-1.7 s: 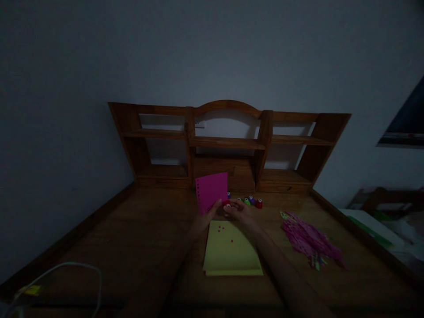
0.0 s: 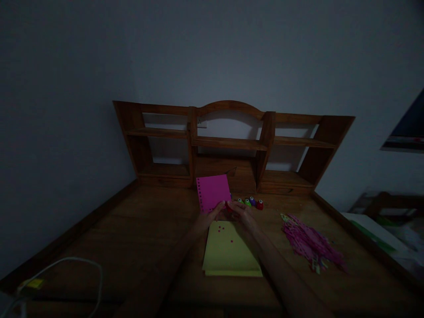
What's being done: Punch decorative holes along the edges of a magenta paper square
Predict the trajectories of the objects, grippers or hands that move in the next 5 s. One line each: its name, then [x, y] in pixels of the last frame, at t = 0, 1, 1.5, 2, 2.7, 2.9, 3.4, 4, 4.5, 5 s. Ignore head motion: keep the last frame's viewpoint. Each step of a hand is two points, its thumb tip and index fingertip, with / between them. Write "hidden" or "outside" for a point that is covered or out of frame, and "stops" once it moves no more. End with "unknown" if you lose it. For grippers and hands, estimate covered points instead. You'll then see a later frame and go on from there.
magenta paper square: [214, 192] [209, 188] [204, 185] [217, 182] [217, 182] [219, 183] [218, 182] stops
left hand: [222, 203]/[222, 205] [217, 199]/[215, 209] [213, 197]/[212, 206] [215, 196]/[215, 203] [216, 197]/[217, 204] [216, 198]/[217, 204] [218, 199]/[217, 205] [219, 199]/[218, 202] stops
right hand: [229, 203]/[227, 206] [221, 215]/[219, 214] [221, 214]/[220, 215] [228, 204]/[228, 203] [235, 199]/[228, 202] [236, 199]/[229, 204] [229, 204]/[226, 205] [228, 205]/[226, 202] stops

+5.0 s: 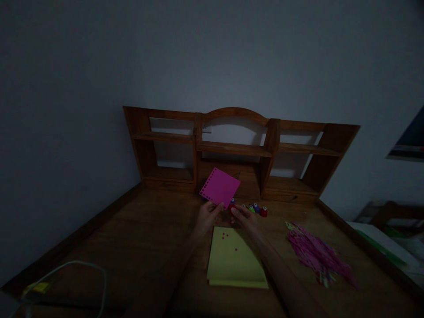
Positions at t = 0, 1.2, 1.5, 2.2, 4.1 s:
magenta paper square: [220, 187] [220, 191] [224, 195] [227, 195] [230, 194]
red craft punch: [233, 208] [229, 216] stops
left hand: [223, 204]/[223, 206] [225, 209]/[222, 216] [226, 213]/[224, 220] [226, 214]/[222, 223] [227, 210]/[229, 214]
right hand: [233, 210]/[231, 207] [232, 213]/[230, 213] [232, 214]/[231, 218] [231, 215]/[230, 218] unknown

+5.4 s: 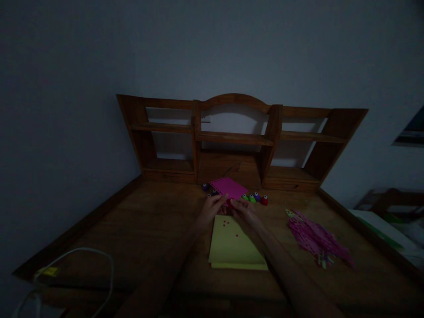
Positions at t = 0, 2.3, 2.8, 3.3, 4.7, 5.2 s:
magenta paper square: [229, 188] hidden hidden hidden [209, 179] [206, 179]
red craft punch: [228, 204] [236, 201] [238, 202] [235, 204] [229, 212] [229, 212]
right hand: [232, 201]/[233, 207] [239, 193]/[230, 199] [240, 195]/[230, 200] [237, 199]/[234, 199] [244, 238]/[233, 223] unknown

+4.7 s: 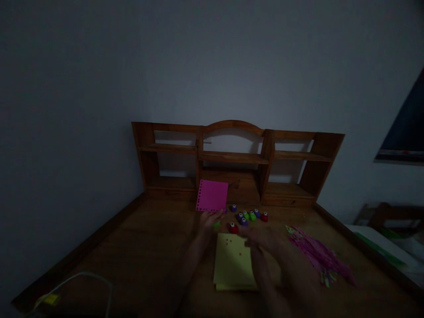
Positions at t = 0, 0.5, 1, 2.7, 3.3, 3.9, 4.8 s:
magenta paper square: [212, 196] [209, 197] [201, 196] hidden [213, 195] [208, 197] [203, 196]
left hand: [223, 213]/[221, 210] [219, 209]/[217, 208] [212, 208]/[209, 205] unknown

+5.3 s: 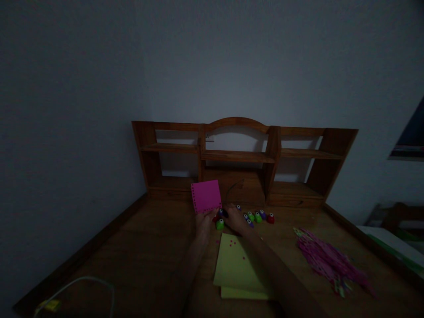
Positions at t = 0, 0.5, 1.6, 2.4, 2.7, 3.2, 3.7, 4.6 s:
magenta paper square: [206, 196] [208, 196] [229, 202] [229, 201] [227, 204] [222, 200] [231, 197] [238, 202]
green craft punch: [258, 216] [258, 216] [258, 216] [262, 216] [260, 214] [254, 214] [243, 222] [242, 224]
left hand: [218, 210]/[215, 207] [219, 209]/[216, 205] [236, 221]/[235, 213] [237, 221]/[235, 215] [234, 216]/[232, 211] [235, 215]/[233, 218] [233, 214]/[232, 222] [237, 219]/[236, 227]
right hand: [223, 216]/[220, 209] [245, 190]/[242, 187] [259, 221]/[257, 214] [261, 222]/[266, 218] [258, 215]/[259, 211] [255, 213]/[255, 212] [243, 229]/[241, 217] [243, 226]/[242, 224]

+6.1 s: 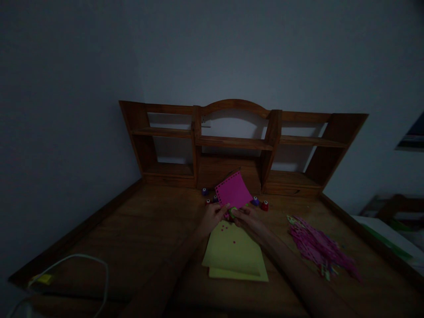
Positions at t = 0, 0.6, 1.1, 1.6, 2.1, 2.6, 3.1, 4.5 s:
magenta paper square: [233, 191] [231, 193] [228, 199] [228, 196] [218, 192] [216, 189] stops
green craft punch: [233, 213] [233, 214] [233, 214] [233, 215] [228, 220] [262, 193] [254, 206] [251, 208]
purple craft punch: [255, 201] [255, 201] [255, 201] [255, 201] [255, 201] [255, 201] [255, 201] [263, 194]
left hand: [229, 205]/[227, 218] [230, 208]/[227, 220] [226, 203]/[225, 218] [227, 205]/[228, 215] [224, 201]/[225, 211] [221, 198]/[223, 207] [217, 194]/[219, 202] [214, 194]/[218, 202]
right hand: [233, 212]/[234, 214] [234, 212]/[233, 211] [234, 211]/[238, 215] [232, 211]/[235, 214] [230, 222]/[227, 220] [260, 193]/[261, 192] [252, 204]/[252, 201] [261, 197]/[263, 193]

